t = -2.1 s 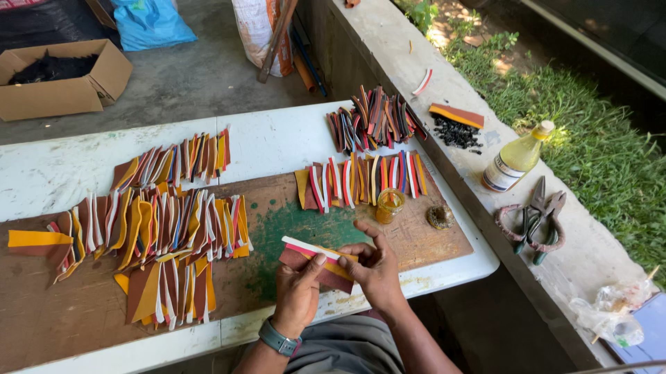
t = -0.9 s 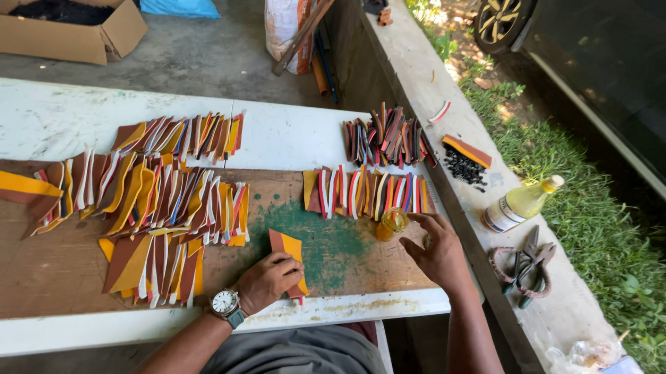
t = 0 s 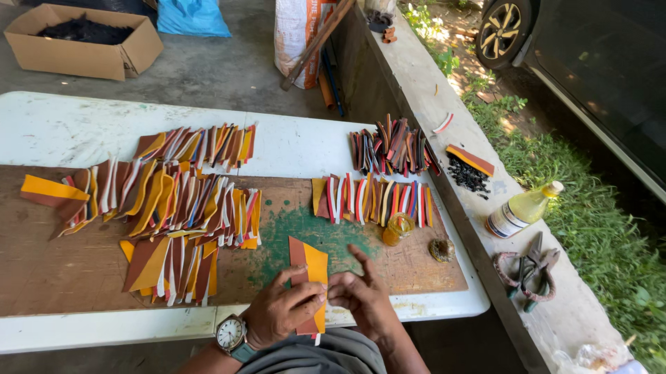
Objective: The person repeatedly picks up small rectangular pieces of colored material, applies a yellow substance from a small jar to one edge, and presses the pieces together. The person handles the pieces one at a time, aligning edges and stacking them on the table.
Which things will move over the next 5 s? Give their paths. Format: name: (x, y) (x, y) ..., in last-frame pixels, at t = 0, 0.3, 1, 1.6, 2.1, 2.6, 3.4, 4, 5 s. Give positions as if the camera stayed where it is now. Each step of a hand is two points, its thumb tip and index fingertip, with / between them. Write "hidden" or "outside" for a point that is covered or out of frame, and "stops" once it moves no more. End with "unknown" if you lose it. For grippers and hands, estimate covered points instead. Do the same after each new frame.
bunch of brown and yellow pieces with pink and white strips: (309, 284) (312, 278) (308, 263) (320, 308) (316, 285) (314, 274) (295, 263) (327, 269) (329, 291)
left hand: (314, 305)/(324, 296) (288, 285)/(303, 272) (311, 264)/(319, 257) (318, 311)/(328, 300) (311, 288)/(323, 278) (296, 269)/(311, 258) (301, 267)/(300, 266) (331, 258)/(337, 253) (331, 282)/(344, 261)
right hand: (344, 277)/(348, 248) (328, 276)/(343, 240) (328, 290)/(344, 254) (358, 273)/(371, 246) (354, 277)/(367, 253) (330, 281)/(351, 244) (390, 246)/(391, 220) (393, 247)/(394, 222) (371, 297)/(362, 256)

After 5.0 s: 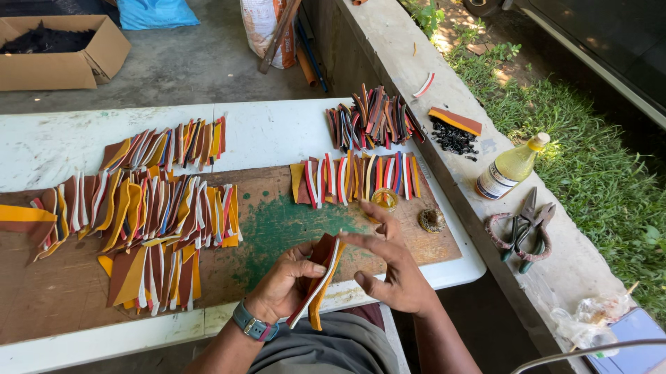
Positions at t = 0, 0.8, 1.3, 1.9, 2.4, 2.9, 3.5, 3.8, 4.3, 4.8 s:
bunch of brown and yellow pieces with pink and white strips: (319, 278) (311, 280) (311, 277) (310, 275) (307, 282) (308, 278) (307, 273) (299, 254) (303, 251) (311, 255)
left hand: (320, 269)/(332, 247) (308, 270)/(325, 245) (311, 270)/(322, 245) (309, 266)/(318, 245) (305, 273)/(321, 249) (307, 268)/(317, 247) (306, 263)/(313, 249) (301, 247)/(298, 233) (308, 251)/(304, 230) (310, 256)/(319, 236)
right hand: (357, 281)/(345, 240) (345, 288)/(343, 242) (338, 294)/(337, 253) (334, 313)/(327, 268) (337, 290)/(336, 242) (328, 295)/(328, 256) (325, 314)/(322, 271) (325, 291)/(346, 241) (344, 250)/(365, 210) (391, 217)/(389, 204)

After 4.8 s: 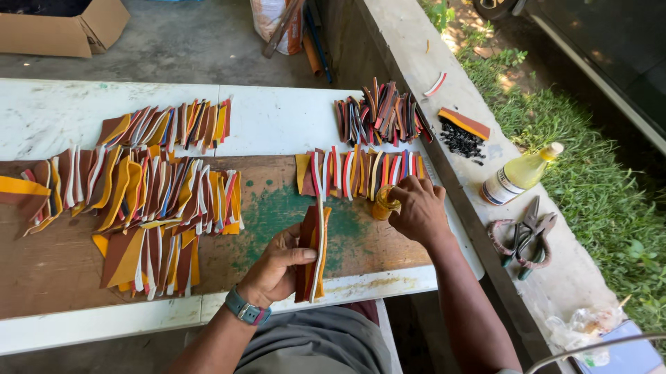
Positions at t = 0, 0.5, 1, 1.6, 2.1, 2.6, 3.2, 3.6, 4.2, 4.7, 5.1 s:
bunch of brown and yellow pieces with pink and white strips: (312, 252) (311, 254) (310, 250) (316, 256) (309, 258) (305, 247) (299, 229) (303, 225) (294, 225) (295, 230) (300, 238)
left hand: (312, 253)/(321, 232) (313, 253)/(318, 233) (313, 251)/(319, 234) (315, 256)/(323, 232) (309, 258)/(318, 235) (307, 252)/(312, 227) (307, 244)/(310, 231) (306, 240)/(311, 230) (310, 235)/(310, 223) (303, 246)/(309, 238) (306, 259)/(314, 244)
right hand: (393, 217)/(392, 204) (393, 228)/(386, 205) (401, 227)/(391, 199) (341, 318)/(329, 267) (339, 318)/(332, 276) (331, 316)/(336, 279) (361, 239)/(373, 213) (392, 213)/(390, 203) (327, 264)/(353, 228) (337, 296)/(345, 249) (332, 318)/(325, 268)

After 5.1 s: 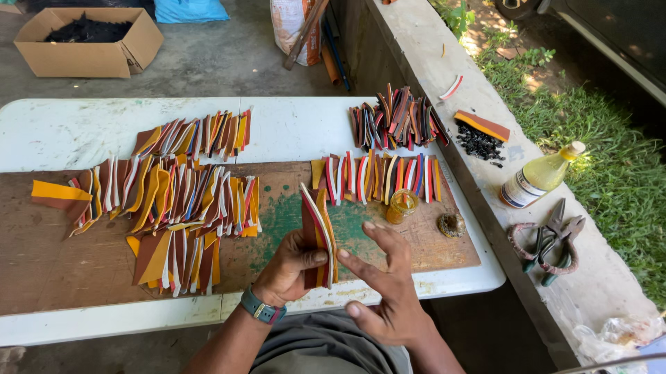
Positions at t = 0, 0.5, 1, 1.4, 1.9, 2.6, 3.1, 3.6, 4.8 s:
bunch of brown and yellow pieces with pink and white strips: (318, 237) (319, 236) (314, 234) (319, 229) (333, 234) (329, 243) (321, 234) (328, 245) (316, 235)
left hand: (324, 257)/(332, 243) (322, 255)/(331, 241) (317, 249)/(322, 238) (319, 244)/(327, 234) (331, 252)/(339, 241) (332, 262)/(340, 253) (329, 250)/(334, 239) (337, 264)/(342, 253) (322, 249)/(329, 236)
right hand: (348, 312)/(342, 264) (338, 309)/(340, 260) (401, 225)/(403, 203) (409, 232)/(409, 202) (358, 309)/(351, 259) (349, 312)/(349, 269) (355, 319)/(348, 273) (348, 287)/(348, 243) (356, 352)/(333, 311)

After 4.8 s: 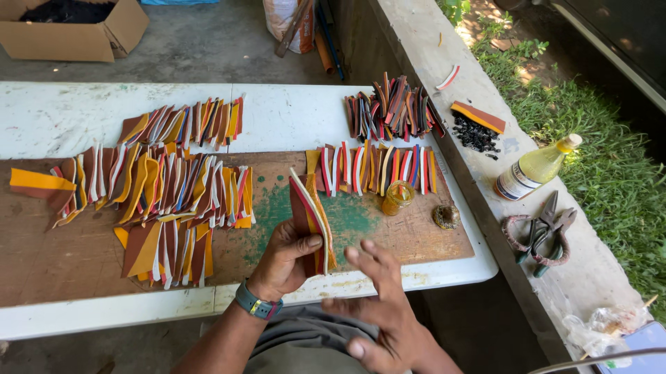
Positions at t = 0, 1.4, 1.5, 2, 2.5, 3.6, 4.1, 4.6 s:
bunch of brown and yellow pieces with pink and white strips: (311, 223) (321, 257) (324, 258) (329, 264) (295, 195) (300, 171) (311, 165) (311, 165)
left hand: (318, 238)/(325, 225) (314, 273)/(329, 261) (317, 278)/(329, 269) (323, 280)/(337, 265) (304, 206)/(301, 195) (299, 171)/(270, 159) (192, 235)/(187, 223) (158, 241)/(153, 238)
right hand: (353, 344)/(329, 302) (348, 313)/(335, 265) (358, 290)/(348, 242) (350, 291)/(341, 245) (393, 235)/(391, 208) (393, 234)/(395, 216) (397, 226)/(401, 208) (396, 225)/(401, 207)

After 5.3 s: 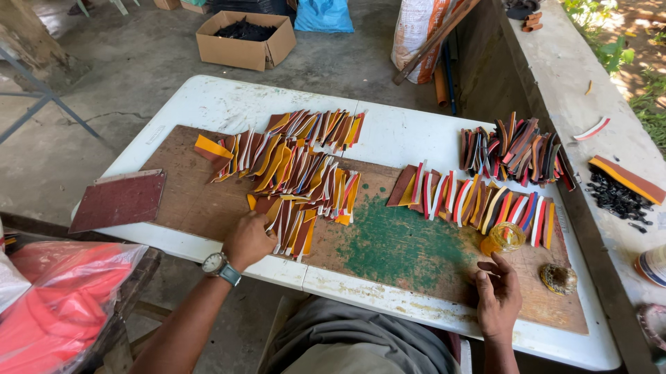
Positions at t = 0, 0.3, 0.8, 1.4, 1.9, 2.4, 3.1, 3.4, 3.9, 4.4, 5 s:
bunch of brown and yellow pieces with red and white strips: (267, 212) (267, 209) (285, 232) (488, 289) (449, 267) (421, 257) (432, 249) (439, 278) (440, 291) (432, 288) (419, 273)
left hand: (270, 232)/(264, 221) (257, 230)/(254, 225) (240, 239)/(243, 226) (419, 264)/(427, 247) (423, 257)/(424, 241) (409, 255)/(407, 253) (419, 253)/(428, 244) (422, 272)/(435, 264) (422, 280)/(431, 273) (415, 277)/(428, 271) (411, 273)/(420, 261)
right hand: (483, 272)/(494, 255) (482, 277)/(494, 261) (478, 273)/(491, 254) (455, 277)/(483, 246) (436, 272)/(463, 251) (499, 260)/(509, 231) (515, 278)/(527, 251) (483, 326)/(480, 275) (451, 314)/(454, 269) (453, 303)/(460, 265) (494, 268)/(504, 243)

